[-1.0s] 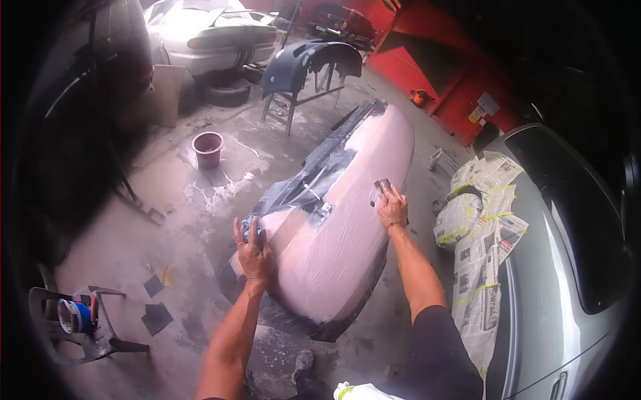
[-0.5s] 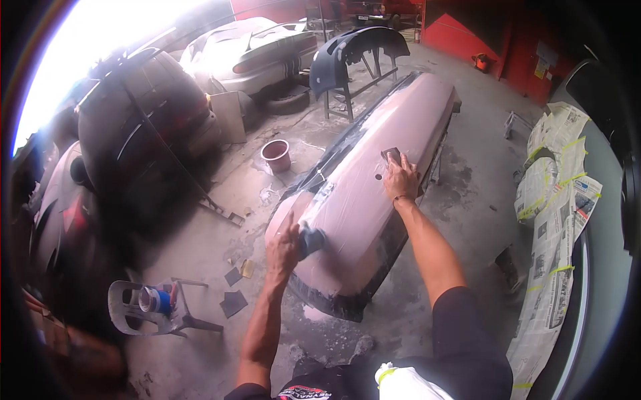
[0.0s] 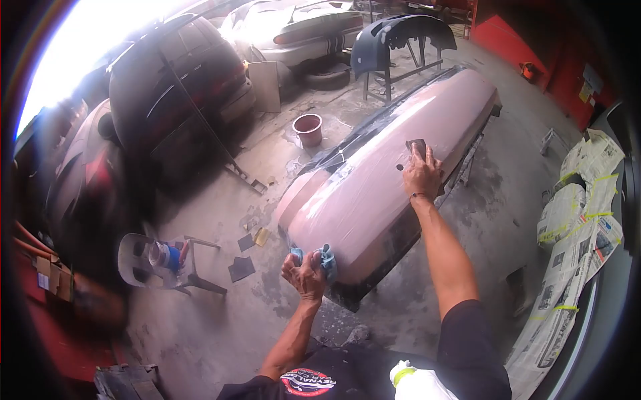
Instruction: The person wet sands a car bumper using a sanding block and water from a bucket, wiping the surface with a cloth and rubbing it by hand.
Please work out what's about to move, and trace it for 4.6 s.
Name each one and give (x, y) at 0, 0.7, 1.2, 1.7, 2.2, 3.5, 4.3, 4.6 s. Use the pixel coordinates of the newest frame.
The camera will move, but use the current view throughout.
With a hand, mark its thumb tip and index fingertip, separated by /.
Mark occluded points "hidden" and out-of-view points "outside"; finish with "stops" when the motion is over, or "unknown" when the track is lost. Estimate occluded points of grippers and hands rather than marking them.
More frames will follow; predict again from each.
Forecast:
light blue wiping cloth: (316, 259) (368, 178) (455, 126) (388, 228) (342, 272) (285, 296) (329, 226) (378, 201)
dark sanding block: (417, 149) (448, 174) (447, 310) (430, 380) (424, 385) outside outside outside
left hand: (317, 257)/(304, 249) (378, 184)/(357, 162) (461, 129)/(449, 112) (394, 233)/(384, 205) (349, 280)/(341, 253) (305, 292)/(311, 269) (351, 257)/(349, 229) (393, 227)/(397, 201)
right hand: (413, 162)/(414, 146) (445, 180)/(451, 167) (438, 356)/(448, 353) (438, 365)/(438, 371) (432, 376)/(431, 377) outside outside outside

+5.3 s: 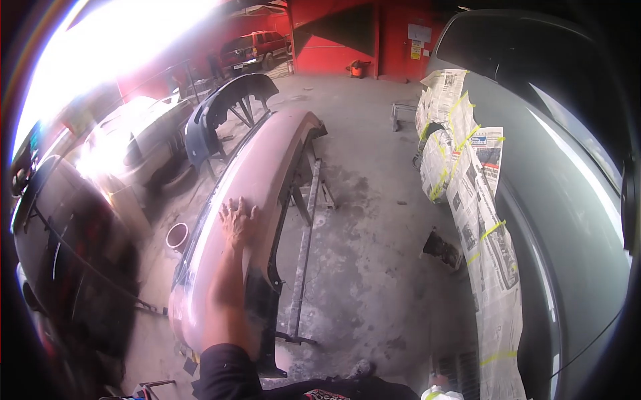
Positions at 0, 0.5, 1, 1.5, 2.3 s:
light blue wiping cloth: (234, 212) (242, 178) (263, 136) (238, 196) (241, 188)
dark sanding block: (413, 371) (427, 320) (402, 257) (377, 203) (394, 216)
left hand: (256, 209)/(240, 198) (256, 172)/(247, 166) (272, 133)/(267, 131) (247, 192)/(236, 189) (251, 184)/(238, 183)
right hand: (430, 371)/(433, 376) (419, 311)/(424, 315) (388, 229)/(395, 232) (366, 203)/(373, 207) (388, 216)/(393, 219)

